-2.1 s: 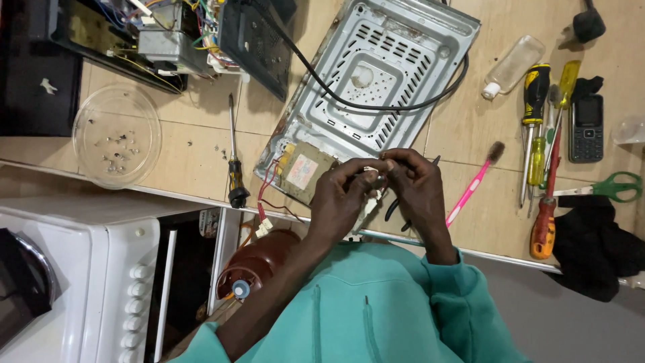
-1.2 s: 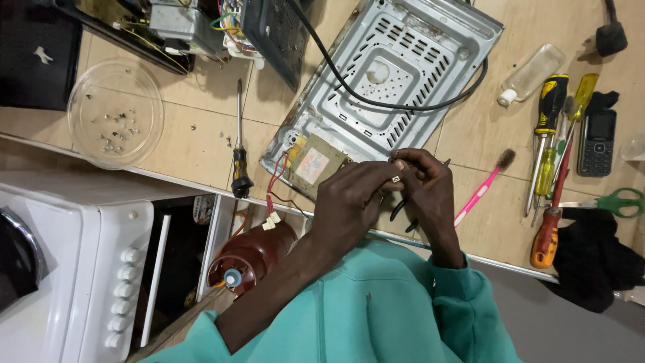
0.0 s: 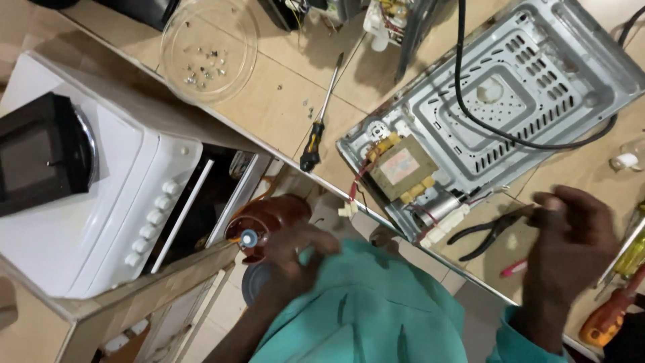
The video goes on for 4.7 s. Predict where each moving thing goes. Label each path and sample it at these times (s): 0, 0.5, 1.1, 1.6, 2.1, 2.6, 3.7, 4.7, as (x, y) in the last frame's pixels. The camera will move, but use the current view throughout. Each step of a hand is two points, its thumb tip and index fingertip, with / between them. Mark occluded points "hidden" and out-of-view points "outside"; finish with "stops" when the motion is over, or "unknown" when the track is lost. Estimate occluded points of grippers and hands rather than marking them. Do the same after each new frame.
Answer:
long screwdriver with black and yellow handle: (319, 124) (319, 124) (319, 124) (319, 124) (319, 124) (319, 124) (307, 178) (378, 239)
transformer with red wires: (401, 168) (385, 161) (388, 156) (392, 159) (400, 168) stops
small silver screw: hidden hidden (271, 78) (271, 78) (270, 79) (268, 79) (263, 77) (338, 110)
left hand: (320, 246)/(331, 246) (337, 147)/(349, 121) (338, 143)/(366, 109) (344, 143)/(362, 126) (267, 84)/(276, 76) (264, 76)/(268, 76) (258, 72)/(265, 70) (337, 105)/(342, 107)
right hand: (553, 201)/(555, 193) (367, 189)/(402, 131) (356, 176)/(399, 121) (358, 171)/(403, 124) (364, 192)/(415, 125) (282, 139)/(309, 121) (288, 189)/(310, 180) (376, 287)/(412, 281)

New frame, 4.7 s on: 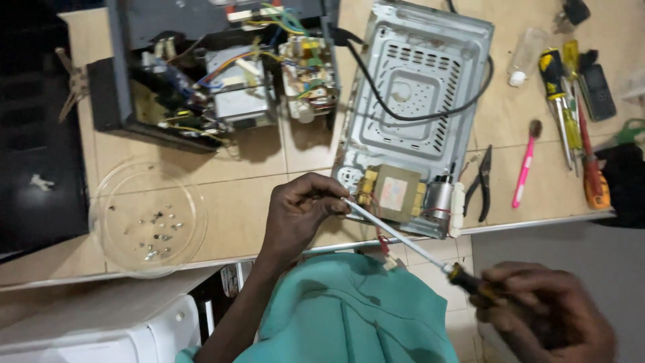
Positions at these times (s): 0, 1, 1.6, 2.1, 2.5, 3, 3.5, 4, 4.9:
long screwdriver with black and yellow handle: (448, 269) (554, 188) (501, 171) (500, 166) (495, 168) (494, 168) (493, 169) (499, 158) (497, 158)
transformer with red wires: (394, 193) (408, 194) (401, 202) (404, 200) (407, 198) (409, 197) (413, 195) (418, 197) (429, 203)
small silver screw: (344, 199) (455, 162) (445, 162) hidden hidden hidden hidden hidden hidden
left hand: (344, 198)/(346, 195) (443, 187)/(442, 147) (403, 221)/(417, 161) (402, 222)/(417, 160) (405, 221)/(417, 160) (403, 222)/(415, 159) (405, 221)/(418, 159) (438, 180)/(455, 162) (444, 172)/(457, 168)
right hand: (491, 312)/(512, 286) (622, 205)/(623, 185) (526, 182)/(547, 160) (525, 175)/(544, 153) (519, 176)/(537, 156) (520, 176)/(538, 155) (508, 182)/(532, 158) (460, 150)/(518, 169) (503, 181)/(494, 145)

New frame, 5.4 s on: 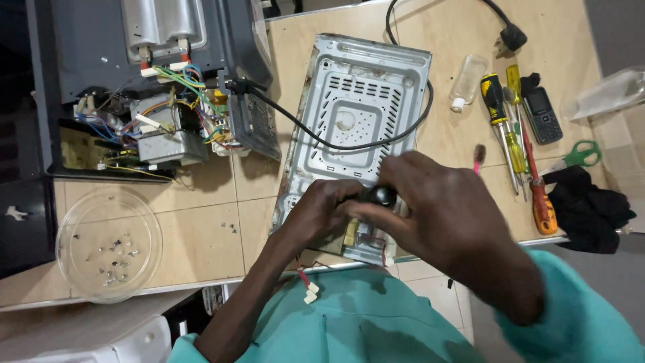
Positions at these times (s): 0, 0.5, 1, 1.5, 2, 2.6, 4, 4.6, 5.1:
long screwdriver with black and yellow handle: (377, 195) (377, 186) (368, 196) (369, 191) (368, 194) (371, 189) (375, 208) (367, 210) (354, 200)
left hand: (358, 203)/(366, 205) (349, 213)/(362, 208) (350, 204)/(355, 209) (341, 211)/(348, 210) (348, 208)/(361, 213) (342, 209)/(368, 208) (329, 252)/(343, 195) stops
right hand: (355, 210)/(380, 190) (346, 205)/(392, 177) (384, 224)/(352, 184) (355, 213)/(372, 185) (348, 217)/(388, 186) (351, 209)/(386, 183) (411, 223)/(379, 201) (381, 238)/(357, 197) (334, 224)/(373, 206)

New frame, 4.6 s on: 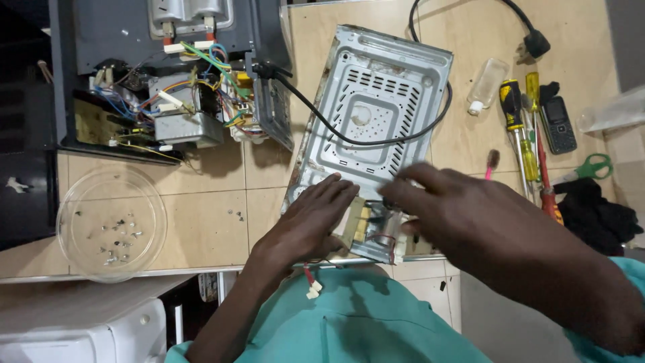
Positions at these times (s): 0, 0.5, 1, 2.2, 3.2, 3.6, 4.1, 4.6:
long screwdriver with black and yellow handle: (388, 204) (377, 193) (392, 198) (465, 301) (241, 303) (259, 296) (259, 293) (252, 308)
small silver screw: (229, 212) (229, 212) (229, 212) hidden (208, 227) (212, 226) (208, 224) (236, 242)
left hand: (340, 246)/(357, 186) (339, 246)/(354, 187) (341, 245)/(361, 191) (222, 219)/(224, 212) (184, 233)/(199, 228) (184, 233)/(199, 227) (179, 229)/(191, 227) (215, 244)/(218, 242)
right hand: (401, 233)/(378, 190) (355, 215)/(396, 200) (396, 212)/(383, 190) (508, 313)/(485, 315) outside/(309, 341) (282, 360)/(329, 335) (282, 357)/(325, 332) outside/(301, 358)

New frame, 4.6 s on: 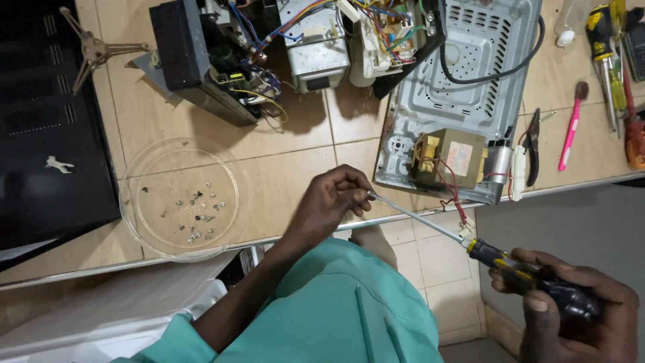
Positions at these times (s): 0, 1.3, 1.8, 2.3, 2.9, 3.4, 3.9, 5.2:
long screwdriver with black and yellow handle: (467, 243) (447, 208) (444, 203) (447, 193) (470, 210) (470, 214) (458, 210) (442, 198)
small silver screw: (370, 194) hidden hidden hidden (388, 181) (388, 183) (389, 183) hidden
left hand: (365, 193)/(369, 191) (398, 182)/(402, 171) (398, 184)/(403, 169) (394, 182)/(403, 167) (398, 180)/(406, 174) (396, 181)/(405, 177) (397, 181)/(408, 176) (392, 188)/(399, 160)
right hand: (545, 288)/(566, 278) (467, 233)/(493, 222) (464, 221)/(491, 212) (467, 200)/(508, 200) (521, 215)/(557, 227) (525, 226)/(560, 233) (498, 231)/(534, 220) (460, 212)/(493, 204)

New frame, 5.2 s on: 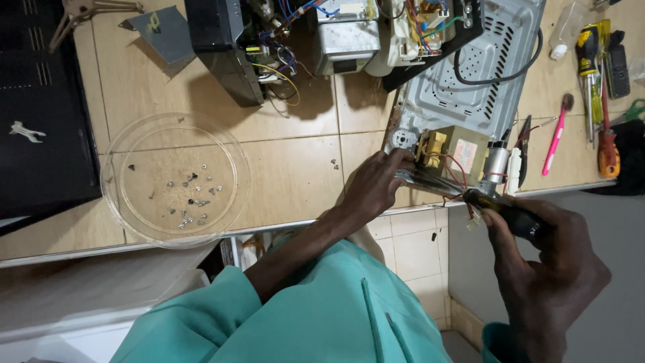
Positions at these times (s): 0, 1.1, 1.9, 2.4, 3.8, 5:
long screwdriver with black and yellow handle: (468, 196) (490, 182) (481, 195) (485, 180) (465, 190) (469, 188)
left hand: (401, 184)/(411, 157) (455, 185)/(483, 165) (404, 196)/(419, 150) (404, 193)/(415, 169) stops
right hand: (486, 210)/(520, 204) (497, 164)/(560, 211) (513, 215)/(517, 192) (518, 176)/(529, 172) (480, 196)/(527, 208) (492, 210)/(518, 190)

